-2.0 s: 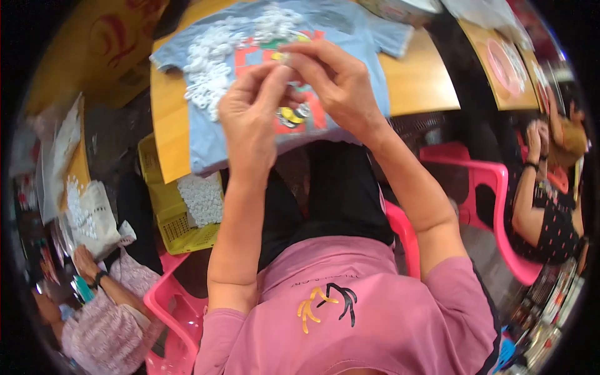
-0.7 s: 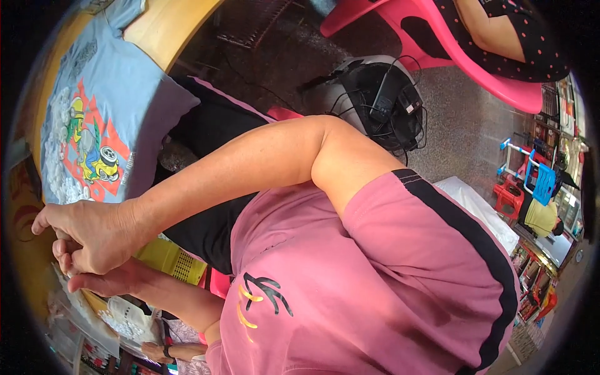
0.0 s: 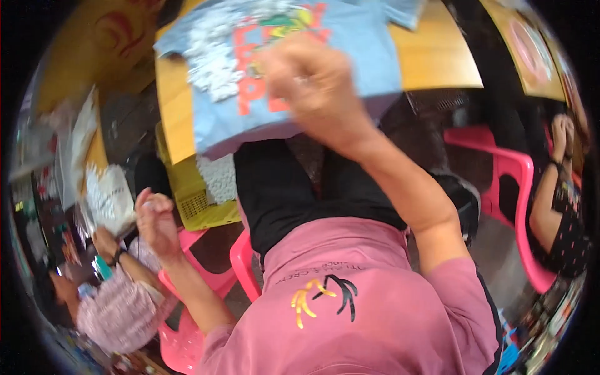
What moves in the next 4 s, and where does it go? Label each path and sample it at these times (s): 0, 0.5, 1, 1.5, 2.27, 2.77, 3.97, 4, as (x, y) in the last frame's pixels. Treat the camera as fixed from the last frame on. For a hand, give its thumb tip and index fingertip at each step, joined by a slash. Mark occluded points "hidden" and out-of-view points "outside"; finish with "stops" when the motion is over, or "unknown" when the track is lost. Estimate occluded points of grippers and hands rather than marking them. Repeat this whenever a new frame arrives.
small white plastic pulley assembly: (150, 204) (209, 184) hidden hidden hidden hidden hidden hidden
left hand: (148, 206)/(150, 188) (210, 184)/(203, 173) (260, 168)/(264, 151) (271, 148)/(277, 134) (257, 114)/(271, 105) (249, 86)/(262, 78) (275, 54)/(277, 50) (275, 54)/(277, 50)
right hand: (265, 64)/(272, 77) (276, 40)/(280, 41) (265, 19)/(265, 14) (243, 23)/(254, 14) (262, 28)/(264, 23) (257, 41)/(259, 34) outside outside

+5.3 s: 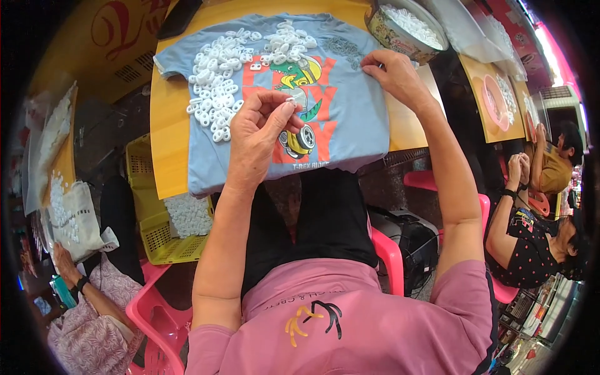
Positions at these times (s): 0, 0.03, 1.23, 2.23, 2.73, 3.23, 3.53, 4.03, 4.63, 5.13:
small white plastic housing half: (292, 100) (292, 100) (296, 102) (293, 101) (292, 95) (290, 96) (287, 96) (281, 91) (291, 97) (293, 99)
tiny metal spring: hidden hidden hidden (356, 55) (299, 89) (295, 93) (296, 93) (296, 93) (297, 94) hidden
right hand: (369, 67)/(368, 62) (369, 66)/(368, 62) (369, 64)/(372, 60) (360, 67)/(356, 58) (306, 87)/(301, 89) (303, 91)/(298, 92) (297, 94)/(296, 94) (290, 88)/(290, 93) (307, 98)/(308, 89) (305, 103)/(307, 96)

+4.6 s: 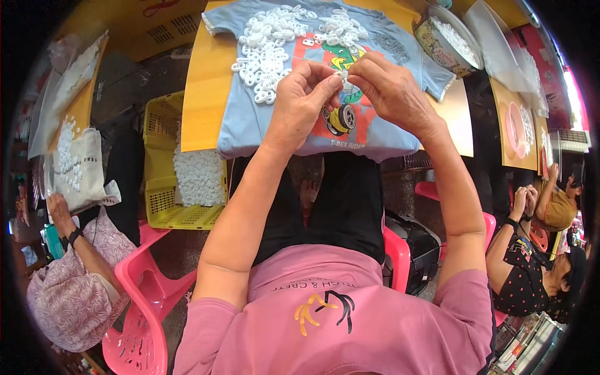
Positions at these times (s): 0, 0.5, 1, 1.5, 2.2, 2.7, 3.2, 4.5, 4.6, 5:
small white plastic housing half: (341, 76) (342, 79) (340, 77) (342, 79) (337, 72) (335, 72) (338, 77) (332, 71) stops
white plastic cover with two holes: hidden hidden hidden hidden (334, 40) (344, 41) (345, 66) stops
left hand: (337, 77)/(336, 77) (341, 82)/(339, 82) (340, 81)/(338, 80) (341, 83)/(340, 83) (338, 75)/(335, 75) (334, 75)/(333, 73) (334, 80)/(332, 74) (331, 72)/(328, 72) stops
right hand: (356, 80)/(358, 73) (353, 85)/(356, 79) (349, 84)/(353, 82) (350, 85)/(356, 84) (344, 42)/(342, 37) (351, 45)/(345, 36) (354, 66)/(343, 59) (356, 70)/(350, 64) stops

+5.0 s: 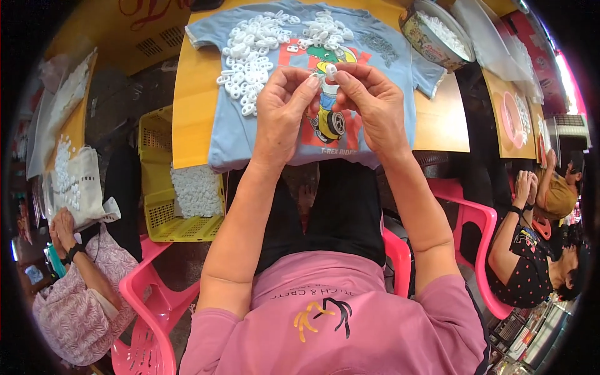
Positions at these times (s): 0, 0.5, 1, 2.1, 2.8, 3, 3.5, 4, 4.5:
small white plastic housing half: (317, 76) (317, 78) (315, 75) (308, 118) (321, 106) (314, 109) (320, 99) (328, 104) (318, 114)
white plastic cover with two holes: (331, 70) (328, 71) (317, 72) (307, 116) (320, 104) (317, 104) (321, 96) (330, 102) (320, 107)
left hand: (315, 80)/(312, 76) (316, 81)/(313, 76) (312, 80)/(311, 79) (299, 128)/(345, 117) (321, 114)/(356, 105) (297, 90)/(352, 88) (311, 104)/(308, 113) (323, 110)/(319, 120) (294, 112)/(316, 107)
right hand: (343, 74)/(335, 68) (336, 79)/(333, 70) (325, 83)/(324, 69) (324, 126)/(333, 65) (345, 111)/(342, 57) (342, 111)/(343, 62) (336, 111)/(325, 87) (342, 113)/(326, 94) (339, 109)/(327, 80)

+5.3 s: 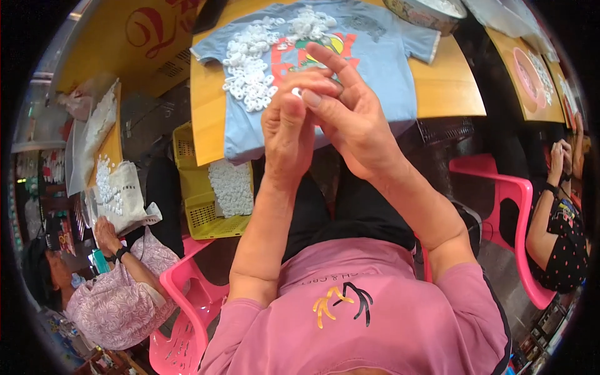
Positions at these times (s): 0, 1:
left hand: (284, 97)/(323, 85) (279, 93)/(288, 101)
right hand: (308, 95)/(311, 49) (302, 96)/(285, 79)

